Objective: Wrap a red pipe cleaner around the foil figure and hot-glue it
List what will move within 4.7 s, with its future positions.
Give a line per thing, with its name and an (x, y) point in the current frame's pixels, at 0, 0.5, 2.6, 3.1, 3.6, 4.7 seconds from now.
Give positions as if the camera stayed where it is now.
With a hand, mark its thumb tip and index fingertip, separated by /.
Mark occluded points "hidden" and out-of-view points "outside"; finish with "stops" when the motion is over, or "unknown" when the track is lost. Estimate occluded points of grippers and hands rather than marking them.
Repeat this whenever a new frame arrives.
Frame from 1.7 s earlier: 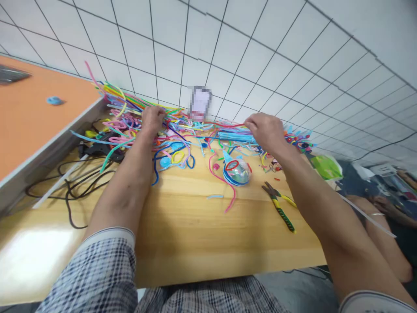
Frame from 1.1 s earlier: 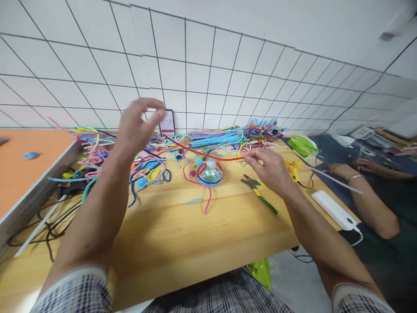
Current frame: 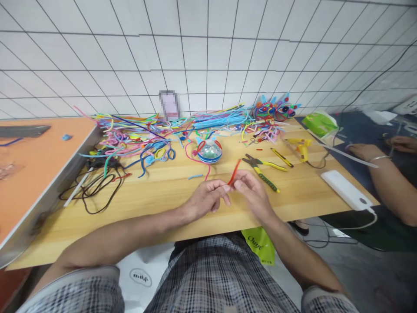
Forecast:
red pipe cleaner: (229, 184) (244, 186) (234, 171) stops
left hand: (235, 187)/(228, 196) (252, 193)/(250, 203) unknown
right hand: (233, 181)/(232, 177) (249, 163)/(250, 169) (226, 146)/(227, 151) stops

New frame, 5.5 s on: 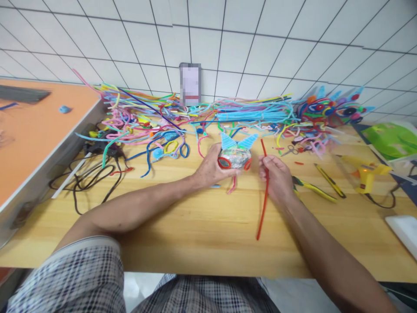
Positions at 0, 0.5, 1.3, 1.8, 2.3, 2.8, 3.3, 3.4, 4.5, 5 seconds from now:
red pipe cleaner: (267, 189) (275, 189) (274, 166) (270, 170) (273, 168) (272, 168) (272, 167) (272, 167) (287, 157) (266, 155)
left hand: (239, 172)/(230, 149) (240, 171)/(231, 149) (242, 175)/(231, 151) (243, 174)/(231, 151) (241, 170)/(232, 148) (242, 172)/(232, 148) (242, 173)/(232, 149) (242, 173)/(232, 149) (240, 177)/(235, 145) (242, 180)/(236, 144)
right hand: (260, 158)/(259, 160) (263, 160)/(266, 159) (264, 163)/(261, 164) (259, 166)/(256, 168) (264, 165)/(261, 167) (261, 165)/(259, 166) (262, 164)/(260, 164) (262, 164)/(260, 164) (274, 157)/(271, 156) (258, 150)/(249, 152)

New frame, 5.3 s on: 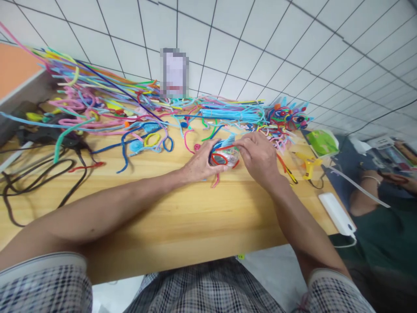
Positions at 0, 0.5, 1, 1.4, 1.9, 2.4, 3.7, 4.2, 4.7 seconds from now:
red pipe cleaner: (243, 146) (249, 160) (242, 166) stops
yellow hot glue gun: (309, 163) (309, 163) (309, 163) (309, 163) (309, 166) hidden (251, 174) (246, 174) (246, 174)
left hand: (227, 170)/(224, 139) (225, 168)/(220, 139) (223, 167)/(215, 140) (222, 170)/(213, 140) (222, 173)/(219, 141) (224, 171)/(221, 138) (229, 164)/(227, 135) stops
right hand: (238, 144)/(230, 145) (247, 159)/(241, 162) (237, 169)/(231, 172) (248, 163)/(244, 166) (306, 172)/(312, 173) unknown

